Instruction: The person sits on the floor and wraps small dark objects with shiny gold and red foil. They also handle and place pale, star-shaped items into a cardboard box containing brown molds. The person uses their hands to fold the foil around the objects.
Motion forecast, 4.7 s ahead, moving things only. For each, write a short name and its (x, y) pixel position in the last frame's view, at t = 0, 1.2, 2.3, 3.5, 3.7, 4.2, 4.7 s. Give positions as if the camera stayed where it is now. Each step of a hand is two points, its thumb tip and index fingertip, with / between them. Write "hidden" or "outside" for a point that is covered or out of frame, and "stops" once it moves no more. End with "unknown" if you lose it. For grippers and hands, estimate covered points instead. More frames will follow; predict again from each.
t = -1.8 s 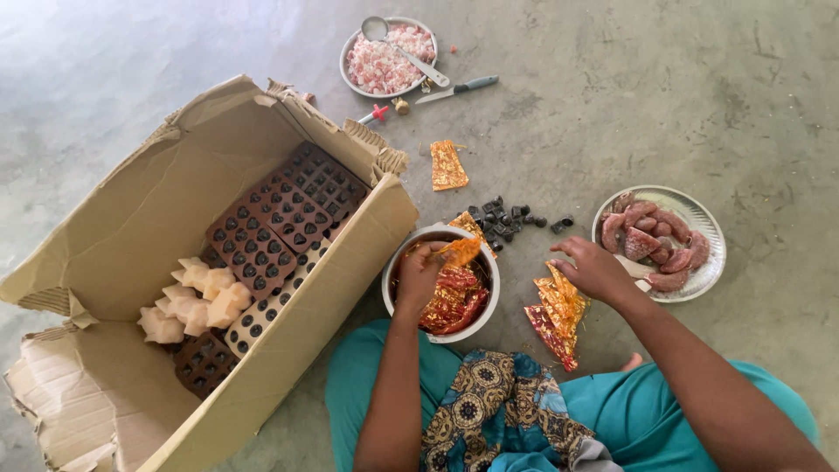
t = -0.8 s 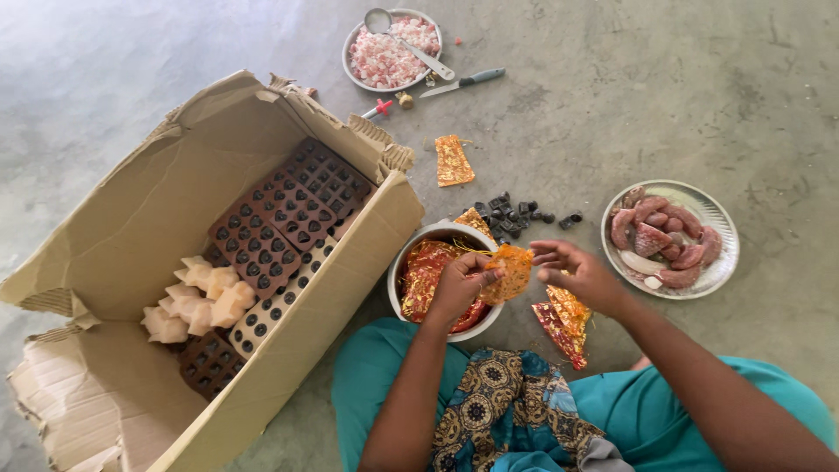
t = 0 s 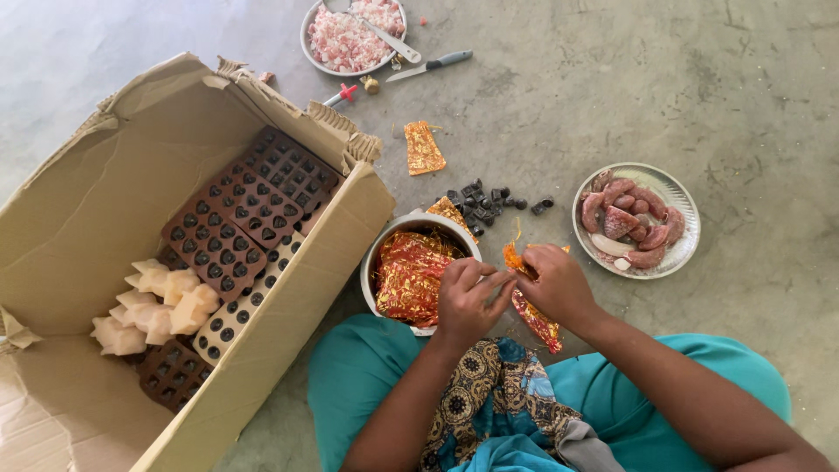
orange and gold foil pouch: (516, 262) (537, 241) (497, 292) (521, 275) (537, 289) (533, 263) (537, 270)
left hand: (509, 282)/(506, 271) (492, 288)/(485, 275) (490, 273)/(491, 274) (439, 250)/(431, 243) (455, 255)/(457, 242) (515, 281)/(500, 252) (536, 290)/(521, 263)
right hand: (513, 275)/(527, 266) (536, 253)/(546, 246) (531, 253)/(525, 241) (598, 209)/(596, 212) (593, 216)/(592, 214) (569, 237)/(569, 228) (565, 240)/(564, 233)

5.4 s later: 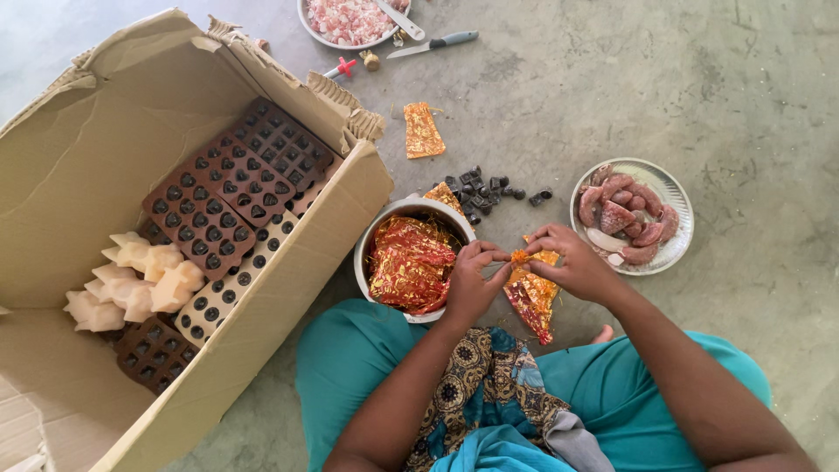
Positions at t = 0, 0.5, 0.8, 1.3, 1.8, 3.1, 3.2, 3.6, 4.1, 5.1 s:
orange and gold foil pouch: (527, 271) (523, 267) (528, 270) (523, 276) (515, 279) (503, 272) (508, 274) (488, 288) (469, 274) (501, 266)
small dark molded piece: (518, 194) (518, 194) (518, 194) (518, 194) (518, 194) (532, 198) (524, 231) (495, 264) (502, 264) hidden
left hand: (511, 267)/(507, 259) (498, 260)/(491, 252) (502, 264)/(501, 248) (515, 281)/(512, 266) (513, 279)/(508, 263) (494, 264)/(490, 261) (498, 264)/(493, 262) (500, 270)/(492, 263) (493, 261)/(492, 256) (494, 265)/(495, 260)
right hand: (528, 270)/(529, 255) (542, 254)/(544, 246) (536, 262)/(533, 251) (533, 269)/(531, 262) (530, 271)/(524, 266) (531, 214)/(534, 196) (528, 246)/(524, 222) (500, 276)/(493, 255) (507, 276)/(511, 259) (530, 252)/(523, 238)

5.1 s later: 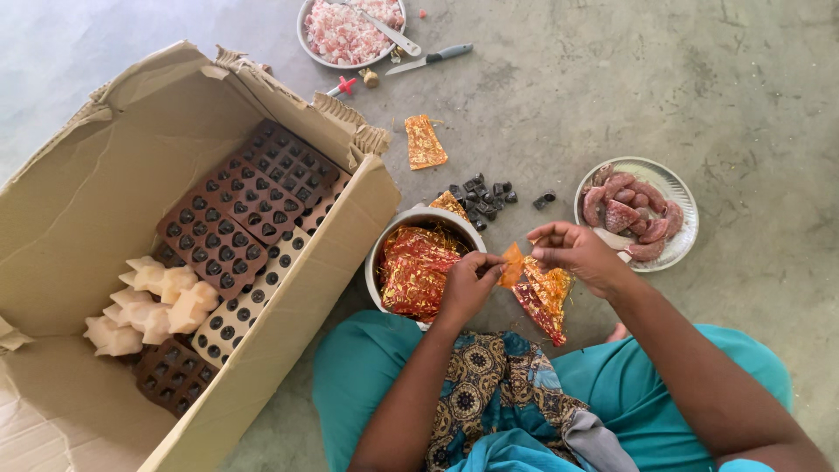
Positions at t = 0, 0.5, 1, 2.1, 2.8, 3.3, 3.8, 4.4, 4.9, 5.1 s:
orange and gold foil pouch: (513, 265) (530, 252) (535, 245) (547, 256) stops
red and gold foil pouch: (414, 271) (414, 271) (414, 271) (414, 271) (414, 271) (479, 253) (509, 278) (513, 258) (513, 282) (515, 279)
left hand: (503, 267)/(503, 263) (513, 270)/(504, 255) (481, 248)/(484, 248) (538, 327)/(539, 320) (440, 256)/(446, 246) (459, 254)/(459, 250) (489, 269)/(495, 261) (478, 262)/(476, 256) stops
right hand: (538, 252)/(531, 239) (561, 228)/(553, 218) (579, 212)/(570, 208) (576, 251)/(587, 246) (559, 237)/(568, 221) (538, 244)/(537, 232) (514, 273)/(512, 266) (531, 256)/(534, 251) (516, 267)/(513, 225) (521, 261)/(520, 223)

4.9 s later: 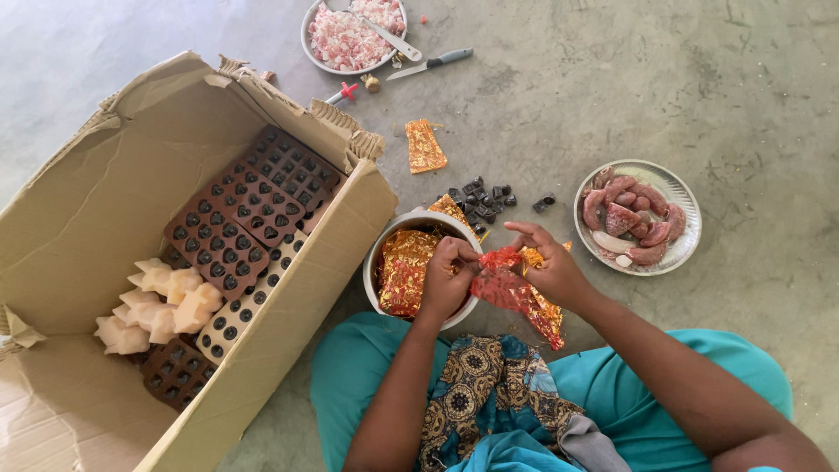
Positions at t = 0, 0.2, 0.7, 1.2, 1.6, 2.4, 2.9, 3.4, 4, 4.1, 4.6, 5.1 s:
red and gold foil pouch: (501, 279) (503, 277) (506, 271) (498, 268) (493, 271) (479, 266) (477, 257) (490, 262) (502, 253) (503, 250) (515, 242) (511, 217)
small dark molded piece: (544, 203) (544, 203) (544, 203) (544, 203) (543, 203) (505, 259) (498, 257) hidden hidden hidden hidden hidden
left hand: (479, 265)/(472, 262) (479, 264)/(471, 261) (488, 266)/(485, 246) (483, 263)/(472, 249) (476, 264)/(471, 256) (503, 269)/(501, 246) (507, 274)/(501, 244) (504, 276)/(505, 246) (487, 265)/(488, 240) (485, 262)/(484, 237) (423, 230)/(425, 219) (470, 244)/(470, 229)
right hand: (509, 267)/(507, 225) (515, 261)/(514, 224) (521, 264)/(503, 224) (565, 209)/(568, 192) (542, 224)/(538, 205) (522, 260)/(518, 247) (513, 271)/(503, 259) (522, 276)/(524, 245) (557, 228)/(556, 232) (563, 223)/(563, 228) (595, 194)/(604, 209) (586, 198)/(600, 196)

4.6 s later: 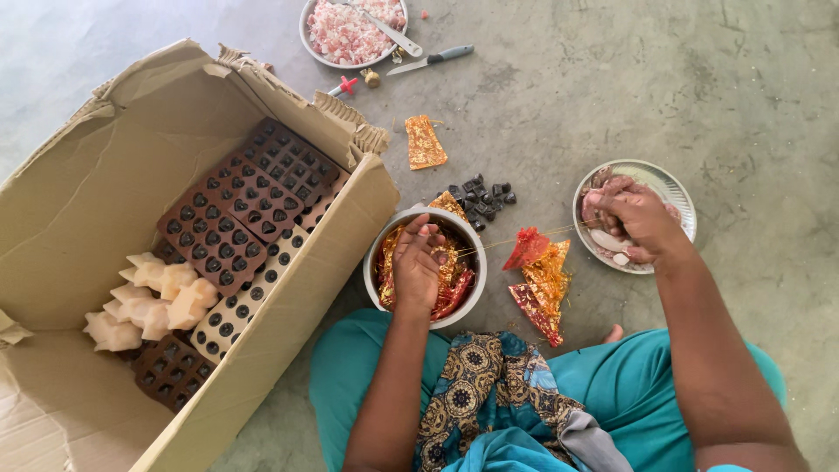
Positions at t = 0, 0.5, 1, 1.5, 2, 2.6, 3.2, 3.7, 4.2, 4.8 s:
red and gold foil pouch: (527, 248) (526, 224) (537, 244) (549, 243) stops
orange and gold foil pouch: hidden (423, 248) (423, 248) (423, 248) (433, 246) (486, 261) (522, 298) (526, 302) (529, 298) (536, 261)
left hand: (424, 232)/(426, 220) (474, 247)/(473, 232) (546, 363)/(558, 321) (441, 263)/(441, 259) (431, 259)/(432, 258) (456, 253)/(464, 247) (492, 271)/(499, 271) (499, 279)/(502, 281) (489, 272)/(489, 269) (495, 277)/(493, 272)
right hand: (597, 195)/(606, 210) (588, 200)/(602, 198) (588, 230)/(593, 217) (618, 203)/(641, 194) (557, 233)/(570, 223) (524, 262)/(523, 241) (508, 278)/(498, 257) (514, 270)/(510, 269) (509, 274)/(513, 274) (512, 283)/(513, 267)

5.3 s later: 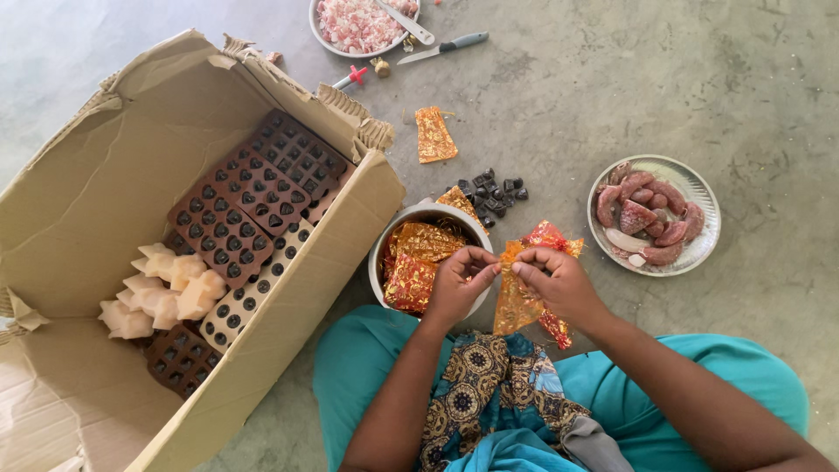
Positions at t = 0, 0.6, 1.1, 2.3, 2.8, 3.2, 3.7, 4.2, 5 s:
orange and gold foil pouch: (515, 292) (509, 289) (502, 283) (515, 254) (522, 239) (520, 243) (504, 267) (458, 233) (427, 244)
left hand: (496, 268)/(492, 262) (495, 270)/(487, 254) (487, 265)/(476, 252) (501, 273)/(497, 272) (489, 268)/(487, 263) (485, 268)/(485, 263) (476, 272)/(476, 270) (431, 261)/(430, 255) (461, 303)/(445, 295)
right hand: (518, 268)/(513, 268) (519, 268)/(513, 268) (523, 264)/(519, 267) (520, 274)/(518, 266) (519, 279)/(533, 262) (558, 284)/(542, 233) (558, 230)/(535, 237) (523, 254)/(521, 235) (515, 259)/(516, 253)

